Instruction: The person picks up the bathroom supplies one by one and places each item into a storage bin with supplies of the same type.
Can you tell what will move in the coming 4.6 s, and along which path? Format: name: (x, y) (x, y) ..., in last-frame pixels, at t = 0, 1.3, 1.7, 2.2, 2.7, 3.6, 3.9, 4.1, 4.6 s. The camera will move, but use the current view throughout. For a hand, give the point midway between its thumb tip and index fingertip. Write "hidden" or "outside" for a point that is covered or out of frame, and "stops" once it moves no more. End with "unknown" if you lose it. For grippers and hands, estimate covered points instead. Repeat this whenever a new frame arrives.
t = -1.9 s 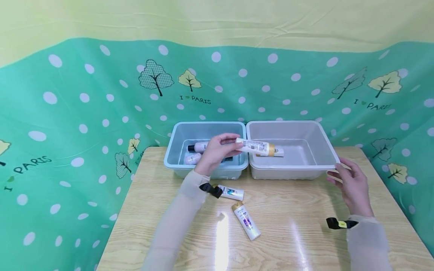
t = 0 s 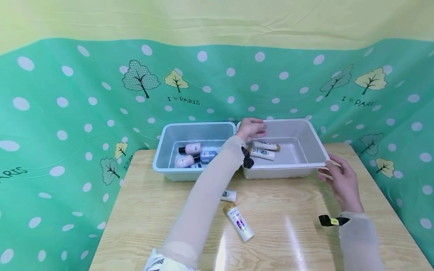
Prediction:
left hand: (264, 124) (235, 154) (226, 174) (212, 188) (203, 190) (207, 196) (208, 197) (207, 197) (207, 193)

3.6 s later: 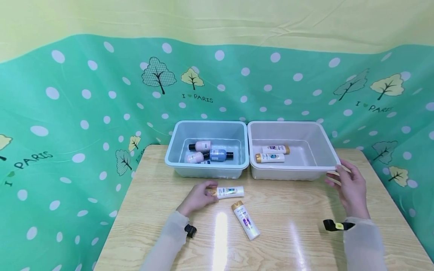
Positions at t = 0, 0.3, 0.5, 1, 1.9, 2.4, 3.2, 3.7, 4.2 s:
white shampoo bottle with gold cap and teal label: (228, 192) (228, 192) (228, 192) (228, 191) (234, 187) (245, 183) (261, 153) (278, 134) (292, 126)
left hand: (216, 193) (216, 194) (216, 194) (215, 190) (219, 188) (227, 183) (244, 153) (263, 132) (279, 123)

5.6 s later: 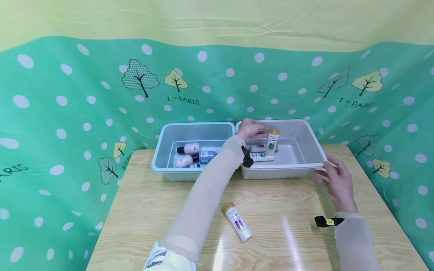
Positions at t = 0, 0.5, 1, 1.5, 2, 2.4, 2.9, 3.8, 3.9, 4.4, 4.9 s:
left hand: (265, 127) (267, 124) (251, 149) (236, 182) (224, 205) (223, 214) (230, 212) (237, 217) (235, 215) (234, 220) (240, 212)

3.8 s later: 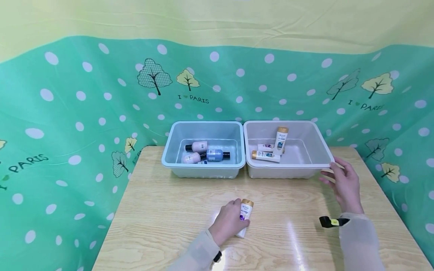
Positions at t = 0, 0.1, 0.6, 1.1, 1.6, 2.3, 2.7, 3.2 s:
white shampoo bottle with gold cap and purple label: (244, 218) (244, 218) (243, 214) (245, 211) (251, 198) (262, 150) (271, 128) (274, 127)
left hand: (243, 214) (241, 212) (241, 216) (246, 209) (250, 194) (261, 145) (270, 123) (274, 123)

